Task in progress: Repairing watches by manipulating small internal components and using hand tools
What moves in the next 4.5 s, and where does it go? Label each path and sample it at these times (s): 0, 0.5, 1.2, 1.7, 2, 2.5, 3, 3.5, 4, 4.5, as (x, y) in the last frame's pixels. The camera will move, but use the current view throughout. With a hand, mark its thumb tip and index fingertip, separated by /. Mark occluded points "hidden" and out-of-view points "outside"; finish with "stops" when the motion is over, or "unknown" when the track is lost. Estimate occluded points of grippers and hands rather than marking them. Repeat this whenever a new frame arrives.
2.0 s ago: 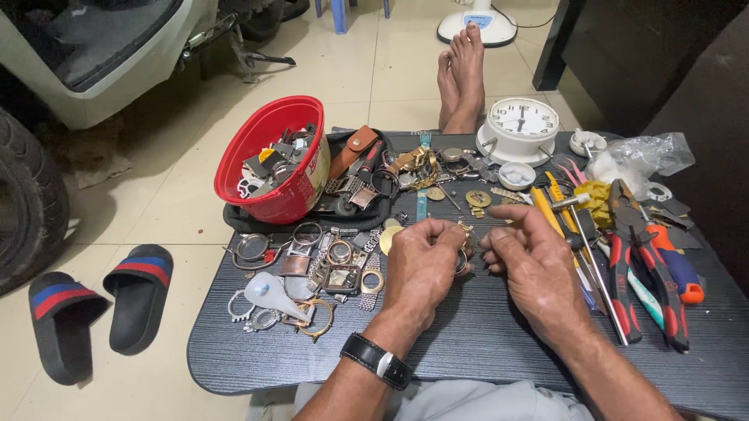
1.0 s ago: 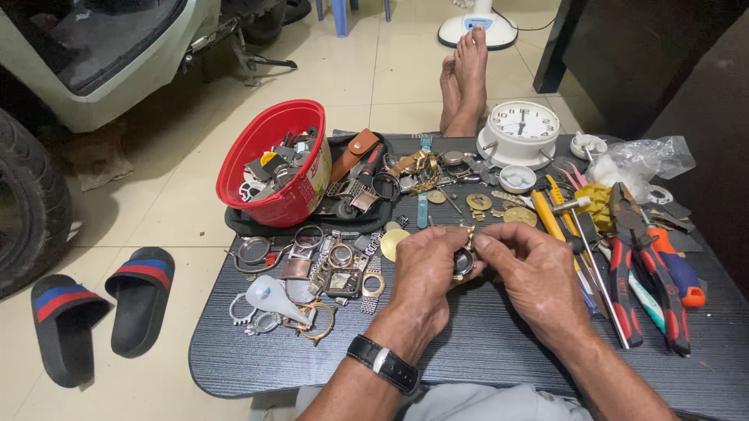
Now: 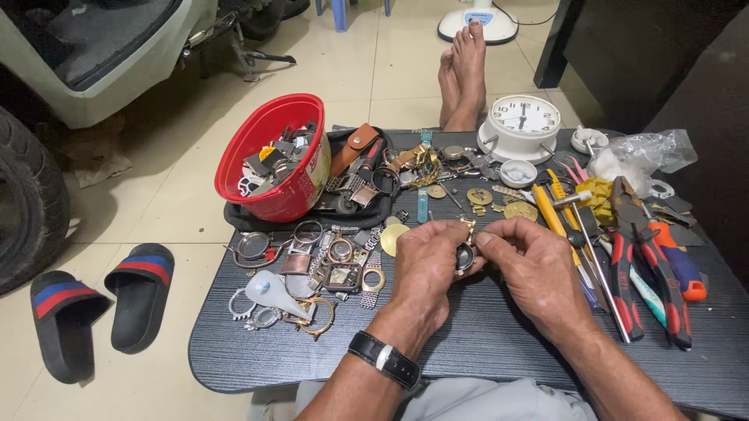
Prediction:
left hand: (464, 230)/(469, 232) (464, 231)/(472, 234) (462, 230)/(470, 236) (465, 235)/(473, 239) (464, 233)/(472, 240) (468, 233)/(475, 236) (465, 232)/(474, 234) (465, 231)/(473, 231) (476, 258)/(489, 246) (479, 249)/(479, 249)
right hand: (479, 239)/(479, 242) (478, 241)/(480, 242) (479, 245)/(482, 244) (482, 244)/(480, 236) (481, 245)/(483, 236) (480, 242)/(483, 227) (485, 239)/(485, 229) (486, 238)/(484, 227) (490, 236)/(486, 225) (584, 235)/(611, 243)

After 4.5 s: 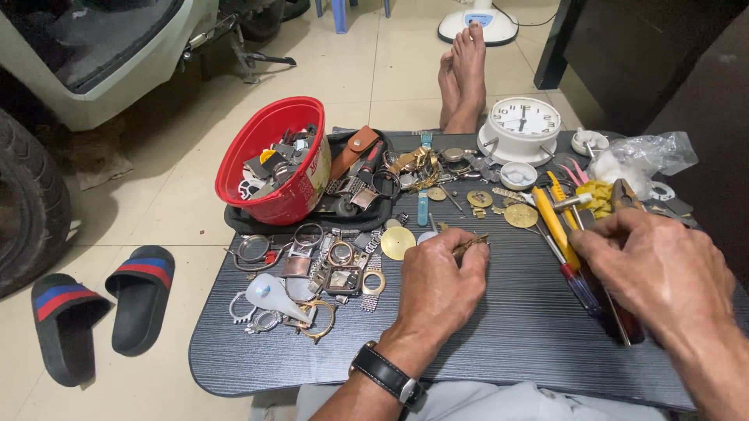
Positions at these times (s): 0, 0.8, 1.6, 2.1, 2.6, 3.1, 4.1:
small steel hammer: (600, 272) (601, 271) (559, 284) (560, 289) (555, 293) (594, 266) (583, 284)
left hand: (479, 251)/(479, 250) (479, 250)/(478, 250) (479, 255)/(479, 258) (476, 257)/(477, 259) (479, 257)/(479, 259) (452, 227)/(471, 242) (482, 247)/(482, 234)
right hand: (584, 236)/(611, 244) (594, 242)/(606, 250) (533, 275)/(534, 279) (537, 274)/(537, 282) (531, 277)/(531, 293) (577, 257)/(589, 245) (493, 239)/(481, 246)

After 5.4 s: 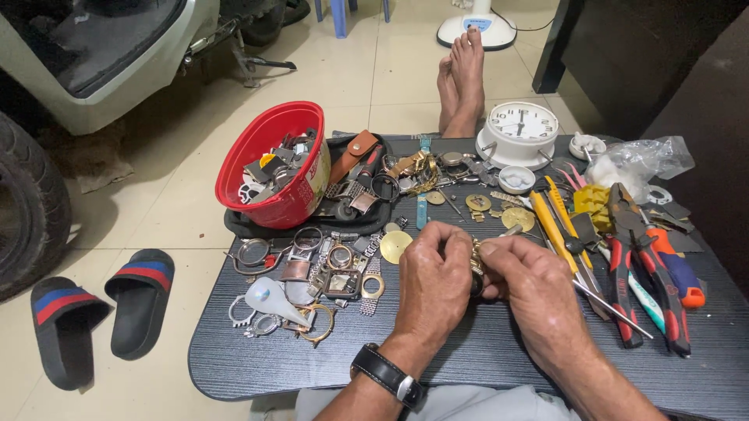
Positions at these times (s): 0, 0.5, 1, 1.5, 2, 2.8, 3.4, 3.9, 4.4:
gold metal-band wristwatch: (475, 269) (473, 252) (467, 253) (472, 252) (478, 256) (447, 253) (463, 246) (477, 254) (480, 255)
left hand: (461, 238)/(470, 250) (480, 250)/(485, 245) (482, 253)/(485, 244) (479, 257)/(480, 258) (470, 248)/(470, 253) (429, 233)/(442, 231) (450, 239)/(460, 235) (461, 245)/(472, 248) (461, 248)/(474, 253)
right hand: (487, 251)/(472, 261) (504, 242)/(493, 249) (499, 243)/(489, 251) (492, 254)/(485, 243) (487, 257)/(476, 249) (473, 252)/(461, 244) (490, 239)/(492, 221) (477, 243)/(479, 227) (484, 248)/(481, 234)

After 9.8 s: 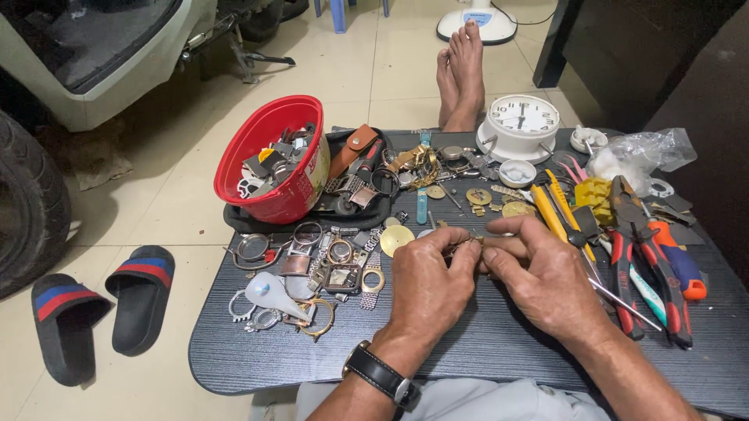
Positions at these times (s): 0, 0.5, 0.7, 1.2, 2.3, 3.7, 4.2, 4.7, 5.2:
gold metal-band wristwatch: (477, 248) (480, 251) (479, 253) (479, 254) (481, 254) (480, 252) (483, 257) (486, 256) (477, 277)
right hand: (487, 259)/(488, 230) (490, 253)/(483, 242) (490, 255)/(484, 246) (490, 251)/(482, 245) (492, 258)/(482, 252) (492, 258)/(486, 252) (494, 255)/(488, 261) (510, 249)/(498, 236) (490, 252)/(484, 255)

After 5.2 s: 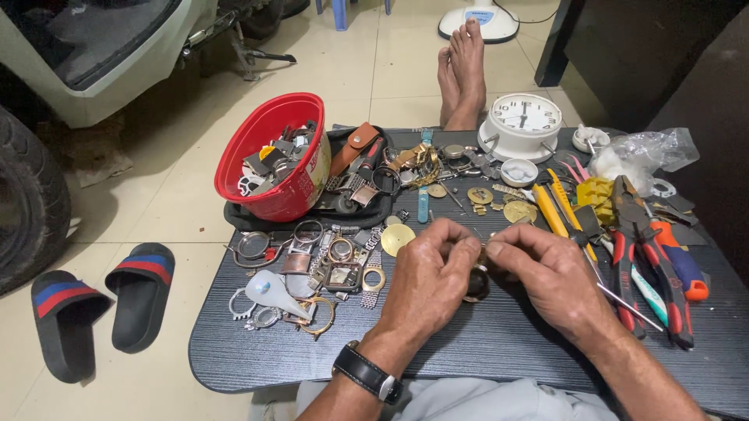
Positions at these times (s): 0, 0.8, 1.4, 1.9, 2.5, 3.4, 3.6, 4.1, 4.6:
gold metal-band wristwatch: (477, 276) (484, 282) (499, 277) (488, 270) (493, 265) (489, 260) (486, 259) (482, 255) (492, 260)
left hand: (467, 241)/(476, 247) (456, 242)/(463, 250) (428, 229)/(435, 235) (470, 244)/(482, 241) (481, 243)/(492, 225) (476, 241)/(475, 249) (471, 244)/(473, 254) (467, 241)/(470, 251) (482, 248)/(480, 257)

